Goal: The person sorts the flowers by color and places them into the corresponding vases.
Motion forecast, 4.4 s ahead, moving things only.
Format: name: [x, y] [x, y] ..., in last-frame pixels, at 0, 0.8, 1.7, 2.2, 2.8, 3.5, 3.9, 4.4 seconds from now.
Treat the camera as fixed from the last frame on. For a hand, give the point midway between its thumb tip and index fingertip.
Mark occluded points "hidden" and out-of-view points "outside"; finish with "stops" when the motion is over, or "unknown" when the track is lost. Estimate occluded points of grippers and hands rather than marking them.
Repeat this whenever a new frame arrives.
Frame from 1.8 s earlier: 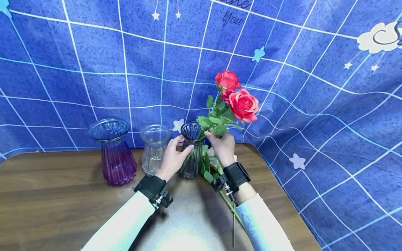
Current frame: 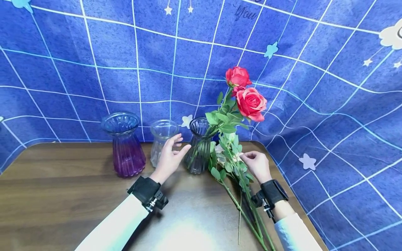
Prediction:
pale green rose: [243, 176] [243, 176] [243, 176] [242, 173] [249, 167] [277, 139] [285, 115] [252, 83]
left hand: [181, 139] [165, 143] [157, 141] stops
right hand: [237, 156] [235, 172] [233, 172] [238, 173] [246, 169] [270, 143] [274, 120] [242, 92]

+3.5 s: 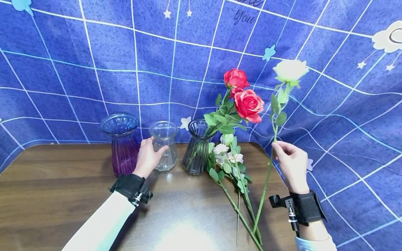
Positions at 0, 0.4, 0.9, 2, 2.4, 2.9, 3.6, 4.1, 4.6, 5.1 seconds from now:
pale green rose: [274, 139] [282, 116] [249, 85] [203, 50] [194, 59] [184, 82] [179, 94] [176, 100] [177, 100] [178, 104]
right hand: [268, 144] [272, 122] [240, 94] [195, 56] [186, 68] [176, 91] [172, 102] [169, 109] [170, 109] [172, 112]

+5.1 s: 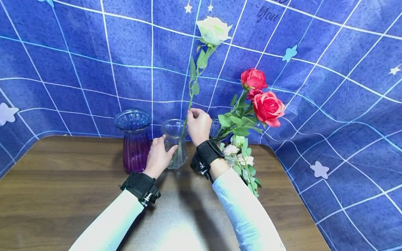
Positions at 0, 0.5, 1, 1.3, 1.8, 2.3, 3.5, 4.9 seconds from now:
pale green rose: [191, 101] [193, 102] [208, 103] [209, 100] stops
pale green rose: [248, 174] [248, 174] [248, 174] [248, 174] [248, 174] [248, 174] [258, 179] [315, 127]
right hand: [185, 110] [186, 112] [188, 120] [198, 133] [236, 151] [249, 167] [250, 174] [287, 130]

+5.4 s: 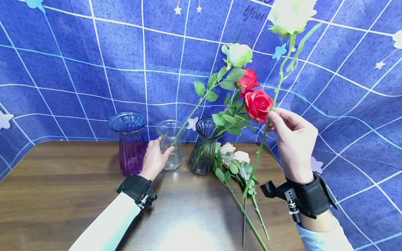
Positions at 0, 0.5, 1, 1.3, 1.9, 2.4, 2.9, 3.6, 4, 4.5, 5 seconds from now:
pale green rose: [274, 103] [247, 92] [223, 77] [211, 68] [201, 66] [197, 73] [195, 80] [191, 95] [189, 100] [184, 108] [184, 109]
right hand: [264, 110] [239, 101] [217, 84] [206, 73] [195, 71] [190, 78] [188, 86] [184, 102] [180, 110] [175, 118] [175, 120]

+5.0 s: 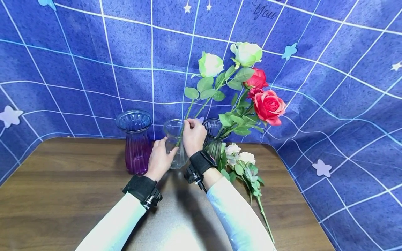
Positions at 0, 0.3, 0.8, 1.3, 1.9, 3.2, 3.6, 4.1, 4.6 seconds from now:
pale green rose: [190, 108] [193, 109] [202, 111] stops
pale green rose: [232, 181] [232, 181] [232, 181] [232, 181] [232, 181] [235, 189] [235, 190] [240, 186] [258, 178]
right hand: [182, 119] [183, 121] [185, 125] [191, 142] [223, 173] [235, 200] [236, 201] [239, 194] [250, 177]

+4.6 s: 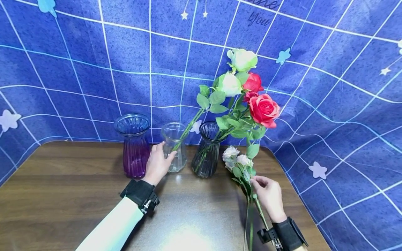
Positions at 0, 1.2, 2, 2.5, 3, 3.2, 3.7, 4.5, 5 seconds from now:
pale green rose: [252, 177] [273, 116] [217, 99] [205, 80] [200, 73] [199, 73] [194, 78] [186, 101] [184, 114]
right hand: [247, 179] [263, 123] [211, 103] [199, 87] [194, 78] [193, 79] [189, 83] [180, 111] [177, 125]

